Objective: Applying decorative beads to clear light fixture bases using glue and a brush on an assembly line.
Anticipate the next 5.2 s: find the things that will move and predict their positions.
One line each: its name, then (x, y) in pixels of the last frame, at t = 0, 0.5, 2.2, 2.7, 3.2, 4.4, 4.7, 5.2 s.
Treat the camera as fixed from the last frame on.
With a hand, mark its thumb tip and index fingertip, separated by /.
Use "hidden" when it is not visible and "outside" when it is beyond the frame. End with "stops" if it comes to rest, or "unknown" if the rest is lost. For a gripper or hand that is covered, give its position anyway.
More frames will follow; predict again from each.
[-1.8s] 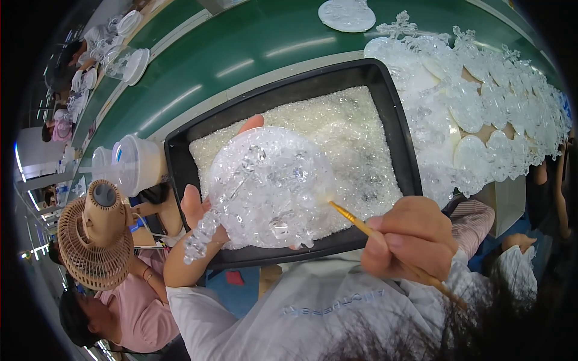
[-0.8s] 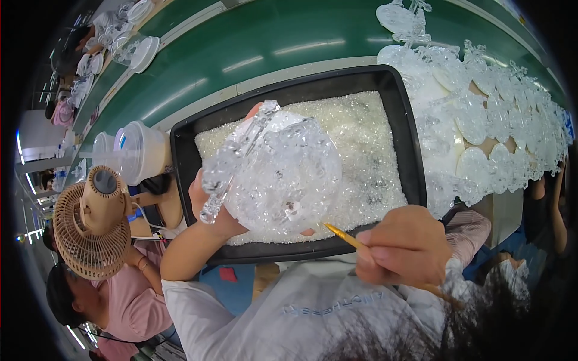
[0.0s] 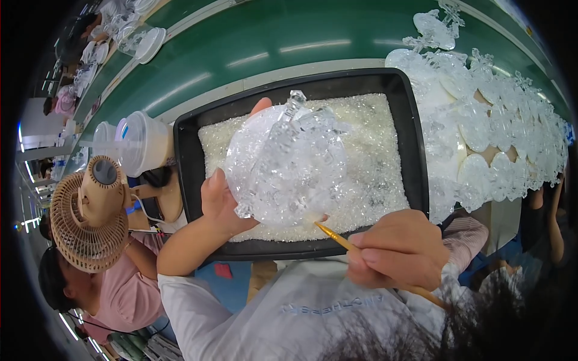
thin wooden brush with gold ferrule: (379, 264) (363, 266) (551, 179) (548, 185) (549, 181) hidden (454, 119) (369, 151)
clear ornament on round white base: (285, 166) (279, 162) (534, 179) (529, 178) (529, 174) hidden hidden hidden
clear ornament on round white base: (435, 28) (435, 28) (435, 28) (435, 28) (435, 28) (489, 5) (390, 90) (371, 146)
left hand: (217, 167)/(274, 113) (217, 179)/(265, 104) unknown
right hand: (335, 253)/(360, 249) (338, 257)/(341, 247) (548, 185)/(548, 186) (543, 185)/(543, 189) (548, 174)/(546, 186) unknown

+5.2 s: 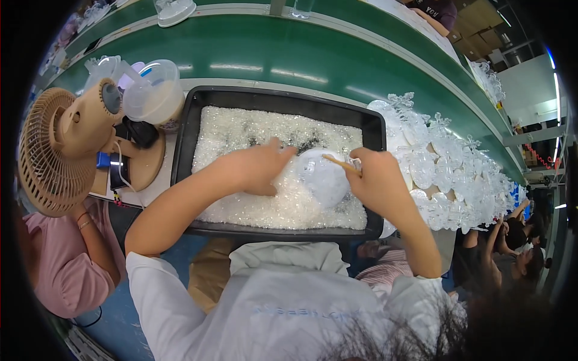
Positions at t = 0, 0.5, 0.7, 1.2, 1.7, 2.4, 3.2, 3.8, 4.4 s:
thin wooden brush with gold ferrule: (347, 166) (359, 189) (364, 191) (346, 213) (389, 185) (367, 199) (369, 200) (366, 200) (401, 170)
clear ornament on round white base: (323, 177) (331, 183) (330, 185) (328, 193) (338, 153) (329, 155) (347, 151) (343, 151) (356, 159)
left hand: (276, 194)/(291, 153) (295, 212)/(314, 160) (292, 204)/(312, 149) (307, 217)/(327, 172) (311, 157)/(321, 134) (304, 150)/(311, 112) (297, 165)/(299, 133) (285, 147)/(298, 134) (306, 126)/(321, 134)
right hand: (350, 169)/(353, 156) (359, 207)/(359, 176) (355, 215)/(363, 186) (335, 202)/(338, 173) (366, 180)/(359, 166) (355, 184)/(343, 173) (356, 183)/(346, 174) (348, 186)/(334, 177) (384, 158)/(364, 151)

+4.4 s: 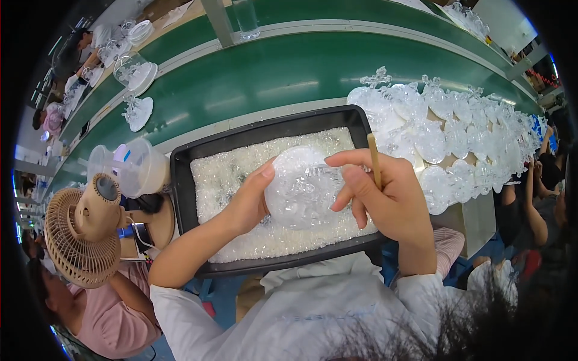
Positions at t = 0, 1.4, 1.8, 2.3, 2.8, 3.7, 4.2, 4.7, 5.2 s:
thin wooden brush with gold ferrule: (377, 171) hidden (186, 63) (242, 35) (357, 162) (352, 218) (349, 227) (342, 224) (330, 220)
clear ornament on round white base: (304, 188) (360, 67) stops
clear ornament on round white base: (137, 112) (137, 112) (158, 100) (152, 119) (306, 188) (323, 207) (323, 211) (310, 196) (320, 206)
left hand: (268, 160)/(298, 154) (311, 198)/(295, 197) (304, 194)/(307, 188) (322, 219)/(335, 189) (298, 227)/(314, 198) (296, 237)/(300, 191) (305, 238)/(309, 176) (292, 224)/(293, 162) (300, 235)/(304, 187)
right hand: (349, 167)/(331, 165) (228, 48)/(235, 43) (176, 73)/(193, 74) (241, 46)/(259, 41) (360, 165)/(356, 149) (344, 239)/(346, 207) (332, 234)/(340, 200) (327, 224)/(321, 182) (340, 226)/(329, 204)

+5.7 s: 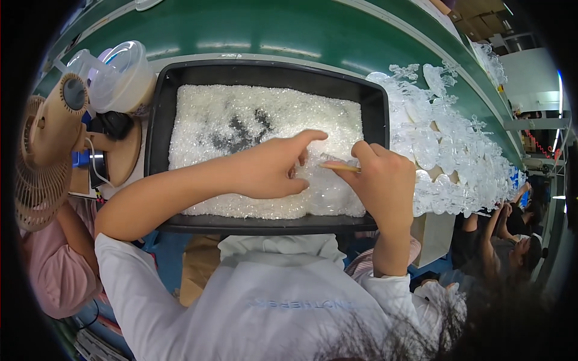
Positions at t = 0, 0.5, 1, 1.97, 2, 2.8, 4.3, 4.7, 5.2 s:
thin wooden brush with gold ferrule: (348, 168) (362, 197) (345, 214) (350, 212) (349, 213) (376, 211) (361, 206) (350, 208) (355, 203)
clear ornament on round white base: (329, 167) (312, 150) (319, 158) (328, 134) (327, 133) (318, 134) (297, 134) (302, 137) (307, 139)
left hand: (299, 187)/(320, 141) (298, 128)/(301, 113) (295, 133)/(315, 106) (296, 172)/(310, 101) (287, 154)/(306, 80) (256, 97)/(295, 120) (237, 106)/(287, 122) (251, 115)/(293, 132) (264, 120)/(300, 139)
right hand: (330, 168)/(360, 165) (342, 182)/(354, 168) (356, 192)/(358, 167) (356, 171)/(367, 154) (355, 171)/(367, 154) (354, 173)/(370, 153) (335, 215)/(364, 194) (334, 224)/(352, 204) (332, 215)/(362, 194)

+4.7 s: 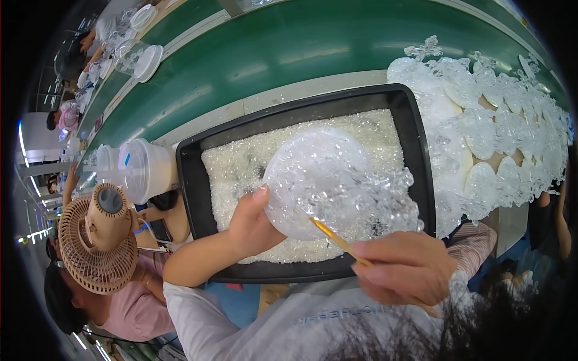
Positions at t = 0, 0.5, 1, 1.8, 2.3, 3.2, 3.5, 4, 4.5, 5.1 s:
thin wooden brush with gold ferrule: (370, 265) (371, 265) (377, 272) (358, 275) (373, 283) (393, 280) (397, 276) (394, 277) (381, 281) (388, 288)
clear ornament on round white base: (321, 184) (325, 186) (322, 186) (320, 182) (313, 181) (308, 182) (308, 181) (306, 178) (302, 178) (297, 179)
left hand: (254, 186)/(315, 175) (266, 189)/(324, 181) (252, 188)/(318, 179) (255, 191)/(315, 177) (236, 187)/(304, 172) (209, 187)/(289, 165) (222, 185)/(293, 161) (208, 191)/(285, 158) (201, 189)/(278, 157) (219, 187)/(278, 165)
right hand: (359, 277)/(364, 270) (352, 271)/(367, 266) (370, 277)/(378, 279) (345, 277)/(354, 280) (357, 288)/(371, 288) (364, 254)/(384, 261) (368, 260)/(393, 267) (371, 276)/(388, 276) (353, 281)/(375, 288) (360, 282)/(378, 290)

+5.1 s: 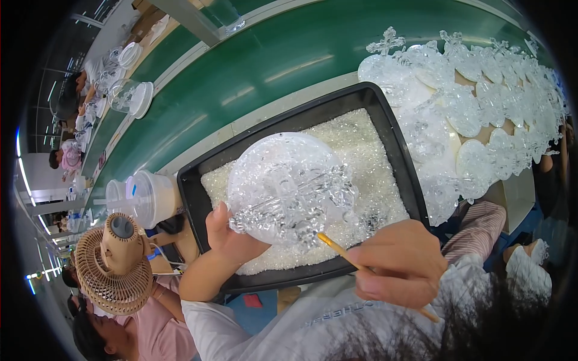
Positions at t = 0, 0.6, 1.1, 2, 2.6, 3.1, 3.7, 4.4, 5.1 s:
thin wooden brush with gold ferrule: (376, 275) (381, 283) (383, 271) (383, 263) (365, 267) (380, 276) (386, 294) (414, 237) (420, 238)
clear ornament on round white base: (287, 189) (294, 195) (290, 190) (282, 186) (285, 188) (286, 189) (291, 188) (305, 188) (305, 188)
left hand: (217, 204)/(269, 178) (226, 209)/(275, 189) (204, 205)/(269, 174) (197, 197)/(260, 162) (194, 206)/(262, 171) (218, 206)/(269, 178) (224, 208)/(275, 178) (282, 182)/(262, 146) (339, 255)/(330, 243)
right hand: (351, 273)/(361, 277) (346, 271)/(348, 278) (361, 286)/(377, 280) (357, 275)/(378, 261) (344, 268)/(356, 268) (352, 282)/(363, 285) (348, 283)/(352, 285) (425, 236)/(437, 222) (435, 236)/(451, 227)

